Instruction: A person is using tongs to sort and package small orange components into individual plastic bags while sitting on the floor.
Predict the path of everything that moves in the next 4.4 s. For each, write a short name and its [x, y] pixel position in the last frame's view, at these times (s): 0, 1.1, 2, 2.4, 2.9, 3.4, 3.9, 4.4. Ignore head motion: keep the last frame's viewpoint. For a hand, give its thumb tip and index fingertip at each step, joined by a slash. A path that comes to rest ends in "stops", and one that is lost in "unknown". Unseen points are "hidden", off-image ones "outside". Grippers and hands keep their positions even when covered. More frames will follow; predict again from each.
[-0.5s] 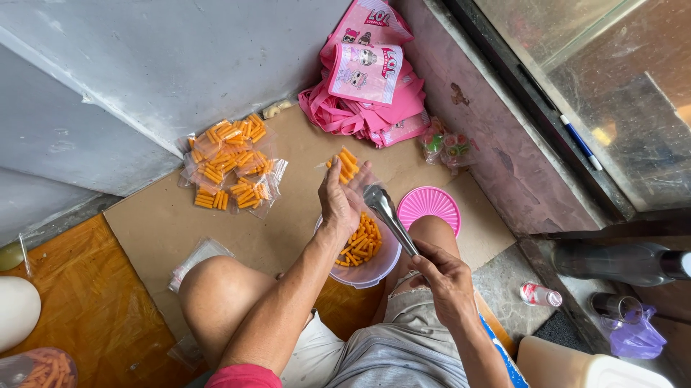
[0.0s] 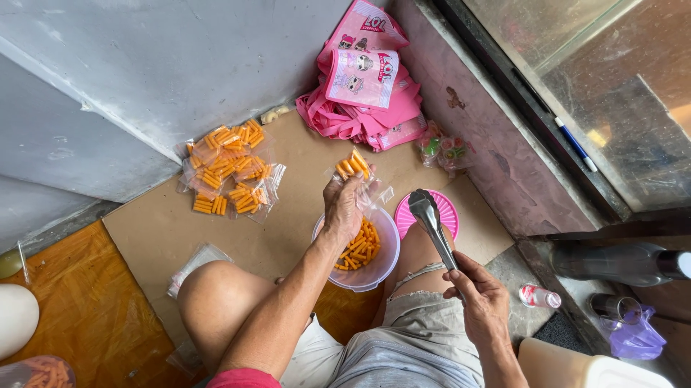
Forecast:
metal tongs: [436, 234] [433, 241] [366, 246] [414, 243] [400, 230] [404, 231] [399, 229] [406, 217]
clear plastic bag of orange sticks: [357, 174] [349, 179] [338, 177] [337, 178] [357, 191] [351, 190] [347, 183] [361, 186]
small orange stick: hidden hidden hidden [375, 214] [368, 203] [357, 204] [361, 196] [364, 195]
left hand: [362, 173]/[357, 158] [354, 166]/[353, 165] [317, 156]/[331, 162] [327, 160]/[330, 163] [352, 169]/[355, 178] [356, 176]/[357, 181] [354, 174]/[351, 174] [369, 178]/[362, 177]
right hand: [451, 272]/[454, 253] [448, 277]/[458, 252] [372, 259]/[377, 252] [436, 268]/[435, 250] [432, 254]/[419, 244] [433, 252]/[425, 241] [423, 252]/[418, 234] [436, 238]/[425, 225]

